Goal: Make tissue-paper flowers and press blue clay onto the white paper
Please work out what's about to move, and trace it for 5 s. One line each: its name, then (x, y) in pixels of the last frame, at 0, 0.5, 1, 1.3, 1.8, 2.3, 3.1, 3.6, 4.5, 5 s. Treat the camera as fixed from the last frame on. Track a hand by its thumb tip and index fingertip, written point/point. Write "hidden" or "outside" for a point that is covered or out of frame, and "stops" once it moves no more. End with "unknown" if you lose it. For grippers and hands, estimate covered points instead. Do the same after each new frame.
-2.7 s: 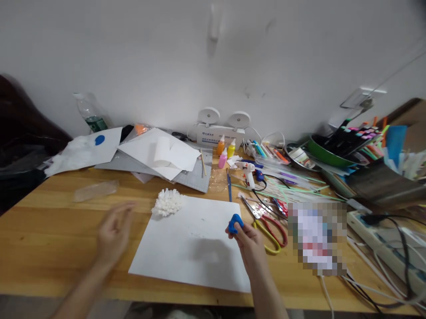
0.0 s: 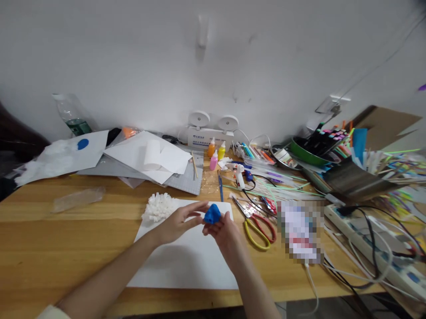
blue clay lump: (212, 214) (199, 200) (191, 193) (201, 203) (207, 206) (209, 208) (203, 207) (210, 207) stops
left hand: (202, 217)/(210, 202) (201, 199)/(204, 196) (193, 190)/(196, 191) (203, 200)/(203, 192) (209, 212)/(208, 196) (212, 213)/(213, 203) (204, 206)/(202, 209) (208, 212)/(210, 213) (212, 216)/(212, 199) (212, 217)/(212, 199)
right hand: (227, 210)/(207, 216) (209, 193)/(196, 205) (205, 205)/(198, 198) (205, 214)/(204, 193) (208, 208)/(206, 198) (212, 205)/(206, 203) (204, 211)/(204, 218) (211, 207)/(208, 213) (209, 206)/(208, 213) (219, 196)/(209, 211)

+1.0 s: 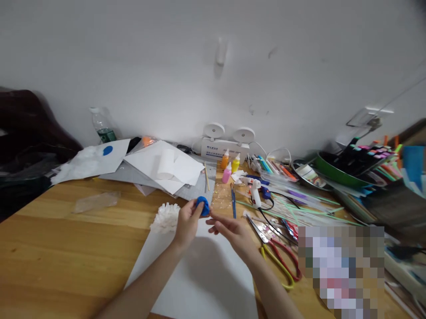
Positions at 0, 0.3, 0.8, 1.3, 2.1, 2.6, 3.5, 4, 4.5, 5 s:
blue clay lump: (202, 206) (213, 219) (219, 223) (221, 226) (214, 224) (222, 224) (221, 227) (223, 227) (218, 227) (219, 224)
left hand: (205, 203)/(208, 205) (215, 216)/(215, 207) (220, 231)/(221, 212) (225, 233)/(225, 221) (216, 223)/(214, 226) (220, 231)/(222, 232) (224, 236)/(225, 217) (224, 238)/(225, 217) (224, 238)/(226, 218) (221, 230)/(223, 214)
right hand: (217, 222)/(210, 213) (217, 232)/(216, 209) (220, 226)/(218, 214) (224, 223)/(218, 219) (216, 229)/(214, 237) (223, 225)/(219, 231) (221, 223)/(219, 231) (233, 213)/(220, 229) (222, 225)/(217, 229) (221, 224)/(214, 222)

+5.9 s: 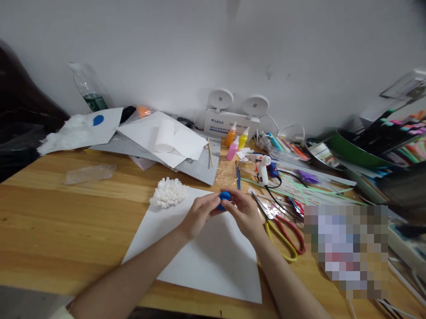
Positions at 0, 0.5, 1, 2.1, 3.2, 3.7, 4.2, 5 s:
blue clay lump: (224, 200) (222, 202) (216, 202) (219, 200) (225, 197) (220, 198) (222, 208) (218, 199)
left hand: (223, 198)/(233, 196) (231, 209)/(231, 199) (223, 197)/(225, 200) (225, 200)/(227, 197) (227, 203)/(234, 195) (226, 204)/(229, 195) (226, 208)/(230, 200) (218, 195)/(225, 189)
right hand: (222, 201)/(221, 191) (226, 196)/(221, 192) (224, 198)/(220, 194) (220, 201)/(213, 194) (223, 198)/(222, 209) (226, 198)/(224, 212) (226, 194)/(224, 214) (225, 199)/(217, 192)

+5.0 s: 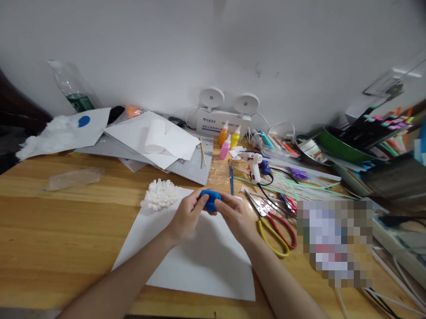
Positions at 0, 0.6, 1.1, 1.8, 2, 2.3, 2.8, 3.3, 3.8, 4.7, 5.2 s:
blue clay lump: (210, 200) (212, 201) (207, 199) (219, 207) (213, 201) (211, 202) (214, 202) (208, 201) stops
left hand: (210, 196)/(217, 189) (214, 207)/(221, 191) (209, 193)/(216, 195) (225, 215)/(234, 203) (219, 204)/(226, 205) (212, 197)/(213, 214) (219, 209)/(218, 191) (212, 200)/(209, 211) (211, 198)/(212, 195) (213, 202)/(211, 201) (210, 202)/(210, 202)
right hand: (217, 200)/(209, 193) (213, 203)/(211, 195) (216, 210)/(211, 188) (221, 199)/(214, 200) (221, 196)/(212, 198) (215, 213)/(212, 190) (218, 203)/(214, 198) (215, 211)/(210, 194) (214, 209)/(210, 195) (212, 206)/(206, 208) (215, 202)/(211, 203)

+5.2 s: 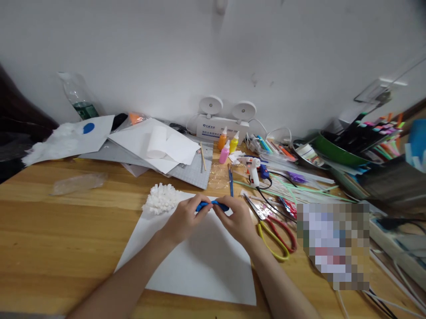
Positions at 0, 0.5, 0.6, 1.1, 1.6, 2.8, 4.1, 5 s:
blue clay lump: (209, 205) (208, 206) (207, 205) (193, 207) (197, 203) (161, 254) (172, 245) (110, 281)
small blue clay piece: hidden hidden hidden (243, 194) (221, 205) (216, 211) stops
clear plastic bag: (80, 183) (80, 183) (80, 183) (80, 183) (80, 183) (80, 183) (65, 185) (86, 209)
left hand: (210, 206)/(210, 205) (212, 206)/(212, 205) (210, 205)/(211, 204) (194, 206)/(195, 203) (205, 200)/(205, 187) (164, 233)/(176, 214) (94, 185)/(81, 180) (83, 213)/(87, 214)
right hand: (215, 206)/(211, 207) (218, 205)/(212, 207) (220, 202)/(214, 205) (235, 190)/(231, 193) (221, 205)/(214, 200) (167, 251)/(157, 221) (180, 228)/(181, 237) (138, 258)/(126, 260)

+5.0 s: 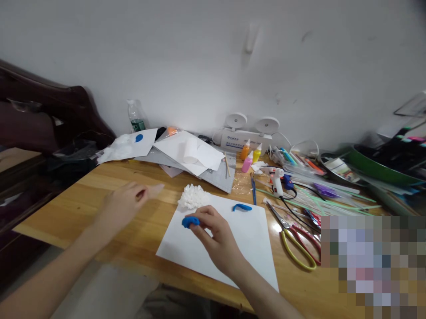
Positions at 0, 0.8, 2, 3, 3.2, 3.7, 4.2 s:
blue clay lump: (190, 222) (183, 206) (186, 198) (141, 181) (134, 178) (137, 177) (137, 177)
small blue clay piece: (242, 207) (242, 207) (242, 207) (239, 206) (242, 206) (242, 195) (236, 200)
clear plastic bag: (148, 192) (170, 196) (184, 199) (145, 181) (139, 179) stops
left hand: (149, 194)/(149, 196) (173, 204)/(175, 208) (183, 209)/(188, 206) unknown
right hand: (192, 224)/(184, 224) (183, 208)/(179, 209) (189, 203)/(190, 206) (234, 203)/(231, 199) (246, 210)/(242, 206) (241, 197)/(238, 197) (238, 202)/(231, 201)

